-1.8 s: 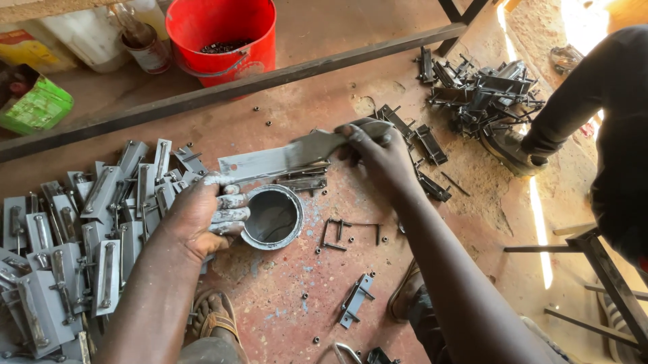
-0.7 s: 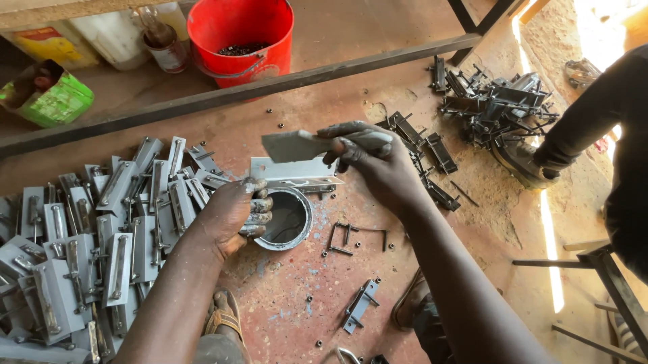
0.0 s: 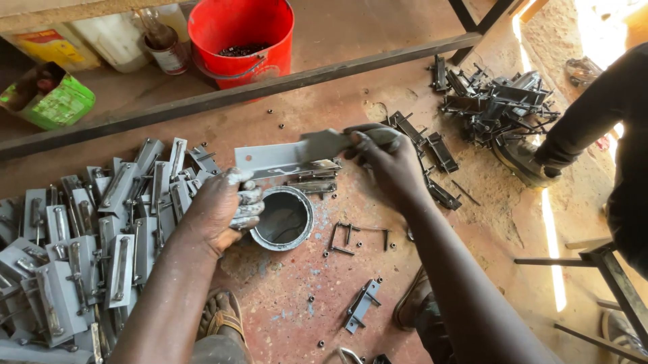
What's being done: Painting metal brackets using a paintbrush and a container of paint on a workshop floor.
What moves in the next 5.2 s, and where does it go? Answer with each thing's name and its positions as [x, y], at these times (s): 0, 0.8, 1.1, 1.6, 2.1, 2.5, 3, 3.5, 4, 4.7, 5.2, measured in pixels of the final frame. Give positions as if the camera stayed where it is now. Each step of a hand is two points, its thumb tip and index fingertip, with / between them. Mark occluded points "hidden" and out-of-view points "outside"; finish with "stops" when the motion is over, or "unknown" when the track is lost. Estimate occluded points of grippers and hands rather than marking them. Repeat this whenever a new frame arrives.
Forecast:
paint-covered paintbrush: [346, 141] [365, 148] [367, 136] [366, 143] [358, 143] [326, 149] [333, 135] [367, 128] [360, 137] [284, 209] [292, 202]
grey angle bracket with holes: [281, 160] [285, 158] [277, 156] [292, 154] [288, 153] [289, 156] [292, 166] [275, 151] [273, 156] [207, 145] [219, 141]
left hand: [253, 170]/[252, 184] [245, 164]/[245, 184] [236, 162]/[248, 185] [249, 170]/[263, 172] [245, 166]/[257, 189] [253, 167]/[263, 167] [261, 175]/[265, 191] [239, 169]/[240, 182] [239, 170]/[244, 182] [195, 160]/[202, 161] [199, 156]/[213, 158]
right hand: [348, 138]/[343, 140] [367, 133]/[363, 148] [382, 111]/[376, 128] [385, 123]/[384, 140] [376, 120]/[375, 138] [340, 125]/[336, 149] [348, 128]/[337, 126] [380, 123]/[377, 121] [363, 132]/[361, 132] [283, 211]/[290, 213] [301, 203]/[297, 199]

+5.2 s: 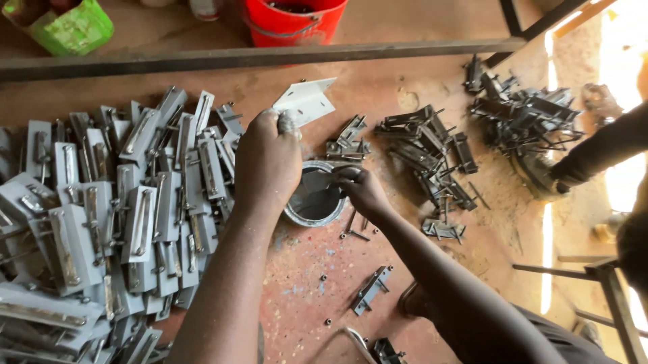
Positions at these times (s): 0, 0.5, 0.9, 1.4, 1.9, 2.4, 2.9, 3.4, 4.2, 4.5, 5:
paint-covered paintbrush: [329, 179] [441, 145] [442, 144] [441, 133] [471, 142] [430, 137] [466, 110] [443, 124] [426, 128] [480, 126] [467, 134]
grey angle bracket with holes: [303, 102] [355, 136] [390, 140] [378, 138] [386, 141] [385, 152] [391, 149] [373, 150] [378, 157] [366, 140] [362, 130]
left hand: [283, 115]/[287, 119] [318, 136]/[329, 152] [356, 138]/[357, 163] [348, 136]/[348, 159] [347, 138]/[344, 164] [352, 147]/[352, 171] [357, 145]/[354, 168] [336, 154]/[336, 168] [340, 160]/[338, 172] [327, 143]/[327, 163] [320, 140]/[319, 155]
right hand: [339, 182]/[334, 177] [469, 139]/[458, 150] [473, 128]/[463, 139] [472, 120]/[457, 134] [495, 130]/[483, 139] [453, 115]/[441, 129] [502, 105]/[487, 111] [460, 122]/[451, 122] [444, 120]/[434, 123] [502, 118]/[492, 126] [489, 125]/[479, 133]

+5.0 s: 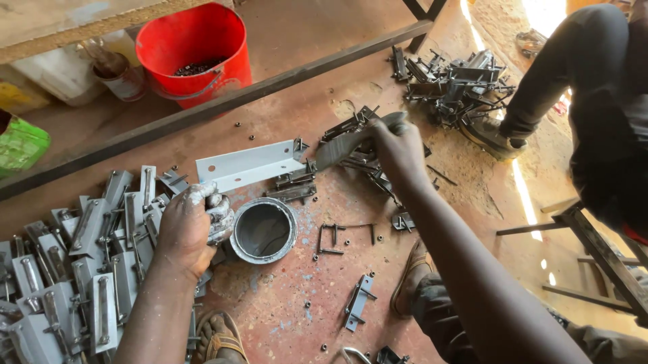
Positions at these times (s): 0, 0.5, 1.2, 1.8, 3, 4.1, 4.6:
paint-covered paintbrush: [354, 138] [343, 131] [345, 142] [327, 131] [280, 216] [295, 188] [309, 175]
grey angle bracket with holes: [251, 166] [254, 168] [253, 167] [268, 177] [271, 189] [286, 231] [279, 210]
left hand: [213, 187]/[213, 202] [221, 190]/[212, 204] [208, 186]/[223, 195] [234, 191]/[240, 208] [256, 203]/[271, 208] [260, 216]/[271, 217] [249, 210]/[255, 201]
right hand: [369, 124]/[365, 133] [356, 121]/[353, 125] [367, 125]/[362, 133] [346, 116]/[338, 122] [280, 213]/[278, 209] [292, 197]/[293, 198] [310, 149]/[314, 169]

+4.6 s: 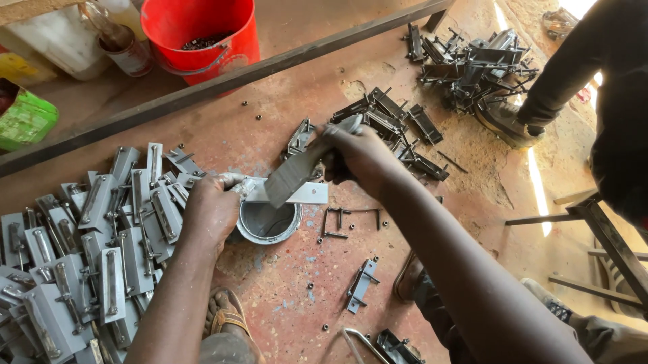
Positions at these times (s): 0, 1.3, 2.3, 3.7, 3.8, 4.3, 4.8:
paint-covered paintbrush: [313, 156] [310, 127] [361, 141] [352, 209] [361, 189] [376, 206] [362, 205]
grey angle bracket with holes: [281, 191] [248, 153] [259, 153] [272, 173] [277, 179] [271, 194] [270, 191]
square metal U-bolt: [328, 222] [328, 222] [328, 222] [328, 190] [334, 158] [330, 171] [310, 179]
left hand: [251, 191]/[257, 182] [219, 172]/[210, 176] [224, 176]/[226, 171] [240, 176]/[245, 172] [241, 179]/[245, 174] [235, 182]/[242, 176] [228, 178]/[234, 170]
right hand: [314, 128]/[318, 149] [317, 122]/[312, 128] [367, 110]/[364, 129] [329, 198]/[331, 201] [344, 171]/[341, 174] [346, 180]/[337, 172] [325, 186]/[318, 183]

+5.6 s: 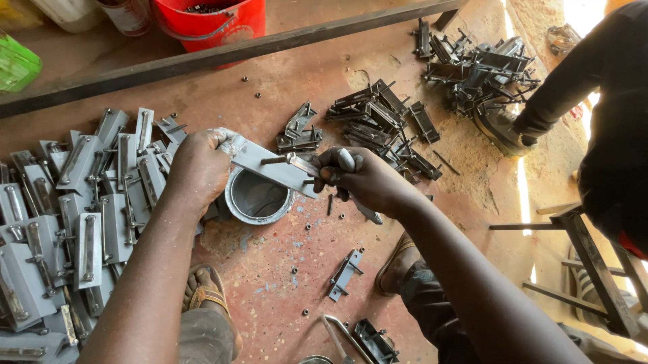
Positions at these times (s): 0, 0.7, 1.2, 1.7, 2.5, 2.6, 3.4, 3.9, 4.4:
paint-covered paintbrush: [358, 192] [339, 176] [358, 196] [334, 211] [325, 178] [317, 159] [295, 168] [314, 151] [315, 145]
grey angle bracket with holes: [271, 165] [307, 208] [305, 170] [307, 154] [244, 195] [243, 208] [253, 209] [250, 199] [250, 198]
square metal U-bolt: [302, 167] [315, 217] [329, 189] [318, 171] [262, 186] [263, 199] hidden hidden hidden
left hand: [238, 147]/[242, 147] [303, 176]/[306, 180] [287, 150]/[286, 133] [313, 167]/[303, 191] [241, 201]/[204, 211] [249, 202]/[201, 211] [264, 194]/[208, 203] [261, 191]/[208, 203] [255, 188]/[210, 202]
right hand: [320, 173]/[314, 174] [308, 178]/[298, 162] [317, 171]/[318, 176] [309, 170]/[310, 169] [325, 145]/[321, 175] [319, 141]/[314, 156] [289, 171]/[289, 162] [316, 155]/[308, 143] [310, 140]/[308, 135]

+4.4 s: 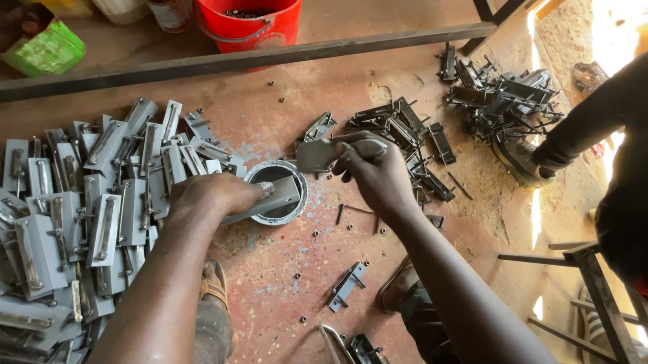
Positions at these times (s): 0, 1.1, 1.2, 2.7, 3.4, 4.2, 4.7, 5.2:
paint-covered paintbrush: [338, 153] [368, 141] [375, 133] [372, 134] [390, 152] [380, 226] [415, 157] [376, 189]
grey angle bracket with holes: [267, 197] [257, 106] [259, 104] [251, 96] [288, 147] [284, 146] [309, 153] [301, 155]
square metal U-bolt: hidden [263, 102] [265, 101] [259, 95] [268, 161] [263, 161] [282, 159] [274, 161]
square metal U-bolt: [359, 210] [359, 210] [359, 210] [359, 210] [359, 210] [353, 199] [396, 137] [356, 161]
left hand: [274, 188]/[228, 196] [287, 134]/[222, 89] [290, 134]/[223, 88] [274, 133]/[209, 82] [280, 134]/[285, 178] [254, 130]/[257, 184] [285, 132]/[310, 188] [289, 134]/[316, 184]
right hand: [334, 147]/[332, 142] [377, 121]/[383, 134] [385, 117]/[392, 129] [386, 116]/[385, 130] [391, 158]/[392, 157] [356, 212]/[358, 207] [397, 148]/[398, 140] [347, 154]/[351, 152]

